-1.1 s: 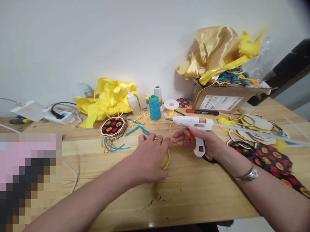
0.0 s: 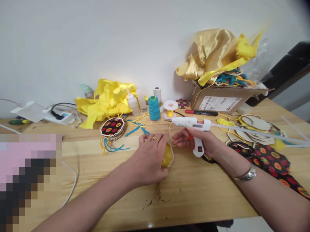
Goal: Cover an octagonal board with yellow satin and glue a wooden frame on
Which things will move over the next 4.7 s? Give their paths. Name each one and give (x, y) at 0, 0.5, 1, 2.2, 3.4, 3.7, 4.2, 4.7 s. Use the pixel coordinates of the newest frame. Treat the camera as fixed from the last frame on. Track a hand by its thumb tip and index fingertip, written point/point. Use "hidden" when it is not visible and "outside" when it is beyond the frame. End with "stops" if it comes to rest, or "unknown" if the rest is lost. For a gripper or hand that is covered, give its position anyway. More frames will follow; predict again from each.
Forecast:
octagonal wooden board with yellow satin face: (166, 155) (169, 155) (182, 165) (165, 153) (162, 163) stops
white hot glue gun: (196, 126) (195, 125) (192, 133) (187, 131) (209, 118) (216, 107) (205, 121) (201, 126)
left hand: (165, 164)/(170, 137) (166, 164)/(176, 137) (181, 178)/(181, 142) (158, 147)/(158, 147) (162, 172)/(164, 154) (160, 171)/(164, 154) stops
right hand: (188, 128)/(183, 132) (187, 128)/(183, 133) (185, 146)/(181, 145) (174, 141)/(179, 141) (195, 121)/(191, 125) (209, 102)/(205, 110) (200, 119)/(203, 124) (205, 127)/(211, 131)

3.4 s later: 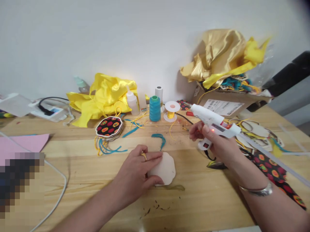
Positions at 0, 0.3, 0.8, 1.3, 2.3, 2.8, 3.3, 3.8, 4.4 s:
white hot glue gun: (216, 124) (224, 113) (209, 126) (204, 130) (202, 132) stops
left hand: (162, 178)/(165, 159) (159, 177)/(164, 159) (158, 177)/(164, 160) (159, 175)/(165, 161) (144, 153)/(151, 147) (154, 185)/(156, 144) (156, 182)/(159, 143) (154, 181)/(159, 143) (154, 180)/(160, 143)
right hand: (201, 126)/(196, 130) (217, 107)/(211, 115) (205, 123)/(206, 128) (209, 132)/(215, 137) (160, 177)/(152, 168) (170, 186)/(165, 155) (169, 180)/(163, 153) stops

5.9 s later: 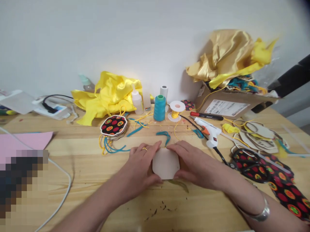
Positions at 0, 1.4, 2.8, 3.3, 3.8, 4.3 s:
octagonal wooden board with yellow satin face: (166, 163) (158, 168) (161, 173) (161, 173) (164, 163) (162, 158)
translucent squeeze bottle of glue: (147, 101) (147, 101) (164, 142) (163, 145) (188, 136) (188, 135)
left hand: (159, 176)/(161, 144) (151, 153)/(151, 163) (158, 163)/(155, 139) (158, 167)/(159, 156) (163, 187)/(162, 139) (161, 172)/(158, 136)
right hand: (177, 174)/(166, 152) (157, 90)/(160, 91) (162, 137)/(140, 81) (164, 157)/(153, 149) (177, 143)/(176, 135) (176, 141)/(176, 138)

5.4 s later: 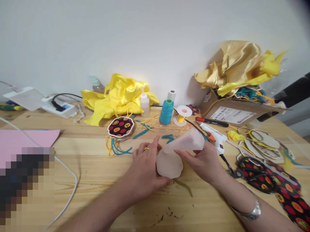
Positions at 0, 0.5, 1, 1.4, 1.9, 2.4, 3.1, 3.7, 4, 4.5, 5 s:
translucent squeeze bottle of glue: (186, 142) (185, 142) (189, 139) (192, 138) (184, 143) (188, 140) (195, 140) (195, 146) (194, 150) (197, 147) (184, 146)
right hand: (176, 149)/(180, 147) (174, 149)/(178, 147) (180, 146)/(183, 145) (182, 145)/(185, 144) (176, 149)/(179, 148) (179, 147)/(182, 146) (188, 147)/(191, 148) (188, 155)/(192, 157) (187, 160)/(191, 160) (189, 155)/(192, 154) (174, 154)/(178, 151)

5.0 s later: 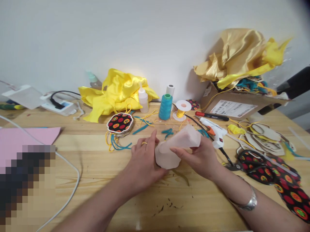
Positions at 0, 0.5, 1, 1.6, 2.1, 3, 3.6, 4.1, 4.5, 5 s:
translucent squeeze bottle of glue: (182, 140) (178, 140) (178, 141) (178, 144) (177, 148) (180, 149) (184, 151) (186, 151) (186, 152) (193, 146)
right hand: (173, 148)/(176, 145) (169, 147)/(173, 144) (168, 147)/(172, 144) (168, 152)/(172, 148) (169, 158)/(172, 155) (173, 159)/(177, 157) (176, 161)/(181, 158) (178, 163)/(183, 159) (179, 164)/(182, 160) (186, 158)/(189, 155)

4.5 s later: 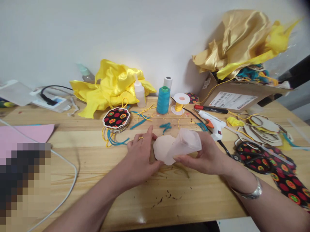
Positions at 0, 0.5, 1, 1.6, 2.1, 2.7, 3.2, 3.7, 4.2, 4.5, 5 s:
translucent squeeze bottle of glue: (184, 145) (191, 139) (192, 129) (190, 130) (184, 136) (180, 135) (180, 132) (182, 131) (191, 125) (194, 127) (194, 130)
left hand: (161, 159)/(158, 126) (160, 159)/(157, 127) (160, 159)/(155, 127) (159, 159)/(154, 128) (159, 160)/(155, 128) (159, 159)/(155, 128) (159, 160)/(154, 128) (160, 159)/(155, 127) (160, 160)/(154, 128) (160, 159)/(154, 128) (159, 154)/(151, 126)
right hand: (176, 157)/(180, 153) (184, 151)/(187, 148) (182, 138)/(185, 135) (180, 138)/(183, 135) (175, 145)/(179, 142) (171, 143)/(177, 140) (171, 138)/(176, 135) (172, 137)/(176, 135) (182, 132)/(185, 132) (185, 136)/(188, 136) (185, 141)/(187, 136)

